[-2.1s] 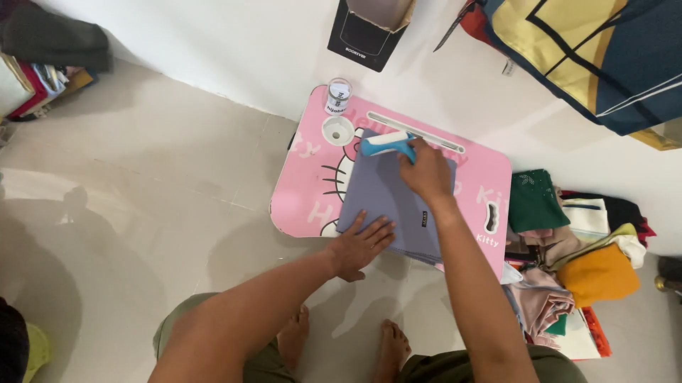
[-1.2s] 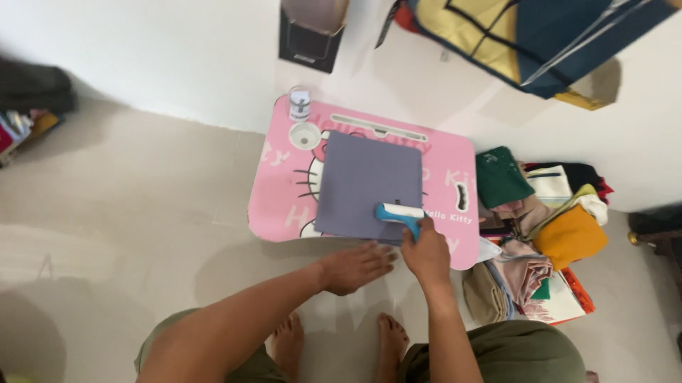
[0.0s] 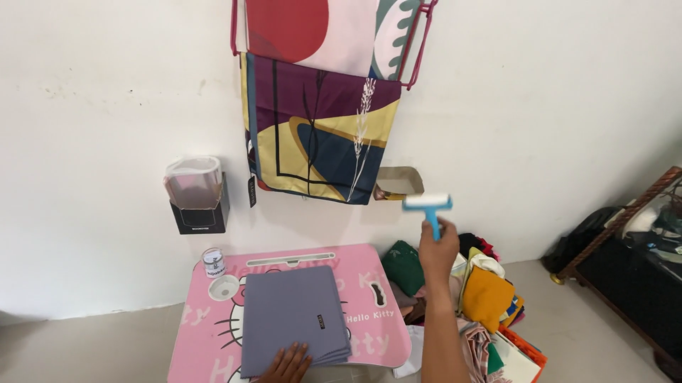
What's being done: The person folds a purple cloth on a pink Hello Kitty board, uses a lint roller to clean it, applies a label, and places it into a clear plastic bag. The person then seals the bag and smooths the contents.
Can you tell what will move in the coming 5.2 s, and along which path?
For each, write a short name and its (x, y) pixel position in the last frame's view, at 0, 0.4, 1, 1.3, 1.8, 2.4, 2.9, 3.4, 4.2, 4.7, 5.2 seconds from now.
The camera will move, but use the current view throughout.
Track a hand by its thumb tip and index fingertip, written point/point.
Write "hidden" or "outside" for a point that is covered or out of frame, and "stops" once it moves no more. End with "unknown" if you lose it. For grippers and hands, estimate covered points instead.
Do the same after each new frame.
folded purple cloth: (295, 319) (295, 319) (295, 319) (295, 319) (294, 331) (294, 339) (287, 266) (297, 305) (297, 302) stops
blue lint roller: (429, 211) (406, 189) (399, 188) (389, 208) (374, 208) stops
left hand: (311, 374)/(312, 354) (303, 382)/(311, 355) outside/(307, 364) outside/(292, 353) (255, 305)/(236, 297) (251, 300)/(248, 294) (238, 278)/(240, 267) (252, 296)/(253, 286) (259, 364)/(256, 350) (272, 363)/(268, 345) (330, 336)/(335, 323)
right hand: (429, 222)/(435, 218) (406, 202)/(407, 200) (411, 203)/(411, 201) (432, 228)/(429, 224) (324, 284)/(338, 273) (325, 293)/(324, 288) (334, 256)/(326, 252) (346, 299)/(337, 290) (343, 338)/(341, 322) (341, 346)/(342, 344) (340, 363)/(338, 359)

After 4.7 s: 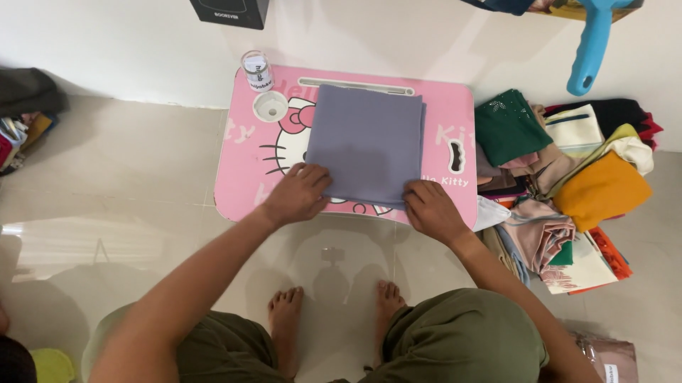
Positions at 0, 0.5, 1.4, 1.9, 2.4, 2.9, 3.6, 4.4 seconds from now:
folded purple cloth: (365, 146) (365, 145) (360, 148) (359, 158) (358, 185) (366, 169) stops
left hand: (330, 200)/(328, 182) (398, 192)/(406, 179) (304, 194)/(303, 186) (325, 213)/(327, 161) (290, 221)/(322, 194) (304, 190)/(298, 198) (319, 137)/(313, 150) (317, 144)/(314, 141)
right hand: (406, 203)/(408, 201) (403, 223)/(402, 219) (389, 211)/(395, 206) (380, 204)/(386, 163) (406, 233)/(392, 203) (418, 205)/(416, 198) (417, 175)/(427, 185) (410, 190)/(423, 185)

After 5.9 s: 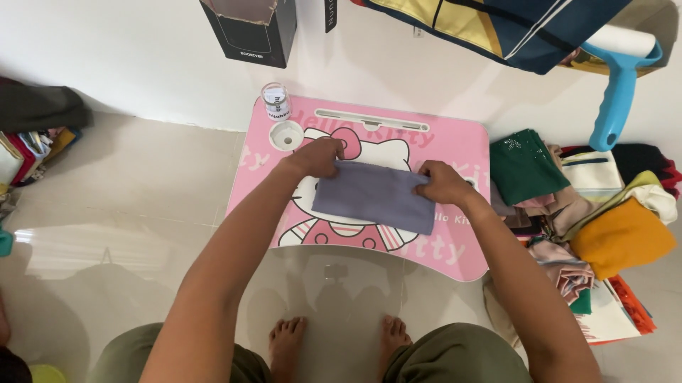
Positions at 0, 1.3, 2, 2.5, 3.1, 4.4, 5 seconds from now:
folded purple cloth: (376, 196) (370, 175) stops
blue lint roller: (622, 70) (622, 70) (662, 38) (359, 178) (408, 204) (400, 195) (321, 171)
left hand: (333, 172)/(340, 159) (324, 212)/(325, 177) (341, 239)/(336, 199) (345, 285)/(357, 242) (341, 262)/(354, 229) (306, 246)/(313, 231) (312, 249)/(321, 234)
right hand: (417, 192)/(420, 180) (499, 173)/(495, 169) (623, 81)/(646, 79) (377, 187)/(376, 174) (427, 211)/(424, 197) (420, 202)/(417, 190) (340, 181)/(339, 166)

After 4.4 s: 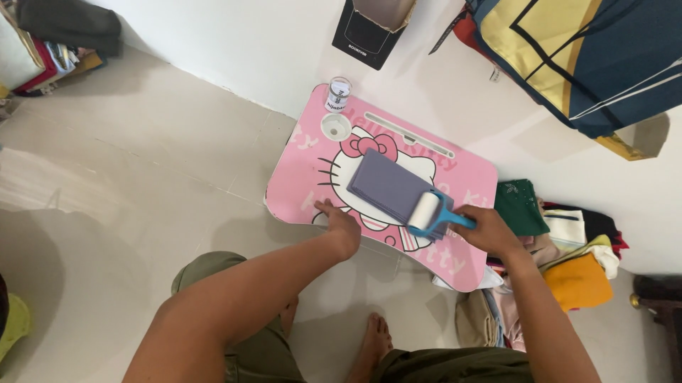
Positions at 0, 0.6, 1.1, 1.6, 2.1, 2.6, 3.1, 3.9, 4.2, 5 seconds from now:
blue lint roller: (440, 215) (374, 174) (456, 230) (452, 191) (384, 151) (447, 196) (375, 162) (465, 235) outside outside
left hand: (334, 242)/(340, 228) (340, 246)/(347, 234) (362, 233)/(368, 196) (360, 239)/(363, 194) (347, 238)/(350, 220) (333, 240)/(341, 225) (341, 235)/(348, 224) (357, 248)/(363, 191) (350, 218)/(351, 194) (369, 226)/(363, 201)
right hand: (453, 226)/(450, 214) (387, 188)/(386, 174) (470, 242)/(468, 231) (456, 204)/(460, 200) (394, 163)/(395, 152) (459, 205)/(457, 194) (386, 174)/(386, 162) (477, 252)/(476, 258) outside/(667, 224) (670, 198)/(656, 190)

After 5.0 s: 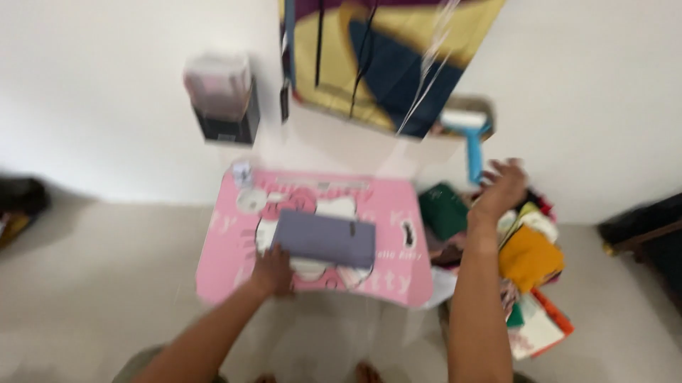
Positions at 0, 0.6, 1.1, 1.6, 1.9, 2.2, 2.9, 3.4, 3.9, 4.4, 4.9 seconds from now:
folded purple cloth: (324, 239) (324, 258) (333, 215) (322, 233) (320, 237) (320, 238) (321, 245) stops
blue lint roller: (471, 135) (471, 135) (471, 135) (471, 135) (471, 135) (471, 135) (471, 135) (455, 132) (281, 230) (259, 233) (324, 265)
left hand: (300, 280)/(290, 259) (285, 236)/(289, 225) (277, 209)/(278, 202) (276, 257)/(277, 232) (279, 245)/(274, 228) (277, 239)/(271, 231) (275, 240)/(267, 225) (266, 246)/(258, 217) (319, 357)/(327, 316) (310, 337)/(323, 314) (305, 337)/(315, 326)
right hand: (519, 164)/(510, 161) (367, 252)/(367, 236) (379, 223)/(382, 216) (347, 263)/(355, 238) (371, 239)/(377, 235) (361, 254)/(368, 256) (425, 220)/(428, 226) (474, 147)/(483, 145) (320, 235)/(317, 223) (301, 235)/(302, 226) (370, 266)/(370, 257)

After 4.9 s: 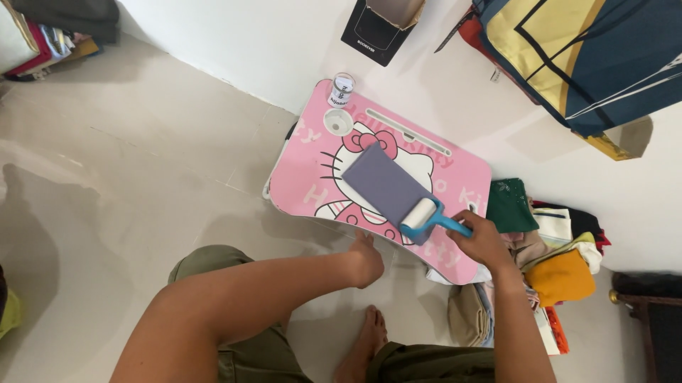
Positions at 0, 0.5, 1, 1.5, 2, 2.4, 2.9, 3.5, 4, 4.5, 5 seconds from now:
blue lint roller: (434, 219) (406, 171) (397, 174) (456, 229) (415, 204) (438, 226) (360, 163) (394, 171) (469, 242) (610, 247) outside
left hand: (356, 274)/(365, 267) (364, 242)/(383, 224) (348, 213)/(359, 194) (348, 232)/(351, 218) (345, 269)/(355, 261) (356, 275)/(365, 267) (371, 261)/(374, 251) (362, 229)/(360, 201) (358, 235)/(363, 190) (348, 238)/(354, 190) (344, 245)/(348, 195)
right hand: (450, 235)/(451, 225) (421, 184)/(425, 173) (413, 187)/(414, 176) (474, 242)/(475, 230) (427, 220)/(428, 207) (454, 245)/(454, 232) (373, 180)/(375, 170) (407, 185)/(409, 176) (481, 258)/(480, 244) (591, 260)/(592, 257) (656, 186)/(660, 187)

